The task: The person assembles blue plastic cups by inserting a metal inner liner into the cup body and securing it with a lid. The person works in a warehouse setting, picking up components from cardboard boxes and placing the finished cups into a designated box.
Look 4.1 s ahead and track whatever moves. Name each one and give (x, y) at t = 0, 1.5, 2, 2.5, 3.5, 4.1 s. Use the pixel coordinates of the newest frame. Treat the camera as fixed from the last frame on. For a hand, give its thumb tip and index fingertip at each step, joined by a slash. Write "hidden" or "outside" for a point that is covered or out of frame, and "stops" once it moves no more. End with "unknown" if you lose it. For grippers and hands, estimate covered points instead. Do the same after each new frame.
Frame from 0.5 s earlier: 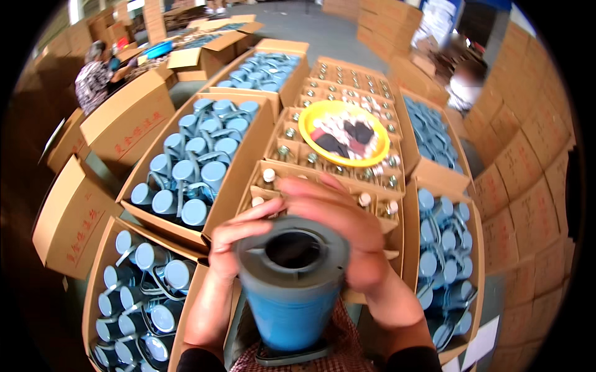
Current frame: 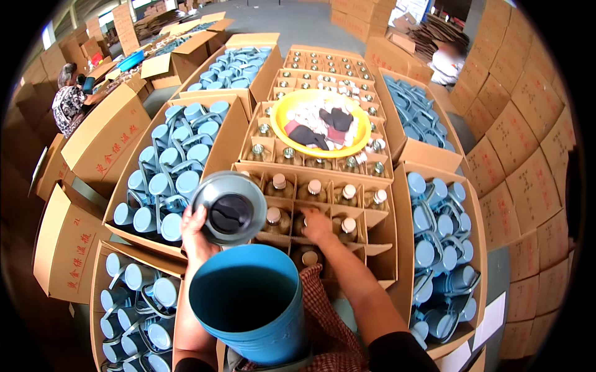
blue plastic cup body: (253, 307) (253, 307) (304, 327) (305, 349) (283, 309) (282, 313)
round grey lid: (228, 209) (198, 194) (309, 284) (309, 307) (284, 256) (273, 256)
shiny inner liner: (304, 225) (294, 291) hidden hidden hidden hidden
left hand: (197, 205)/(205, 193) (156, 203)/(166, 184) (280, 339)/(295, 286) (298, 362)/(301, 325) (295, 293)/(271, 266) (258, 283)/(262, 257)
right hand: (305, 227)/(304, 212) (309, 295)/(303, 273) (379, 243)/(331, 243) (324, 369)/(348, 307) (321, 247)/(295, 238) (320, 257)/(298, 245)

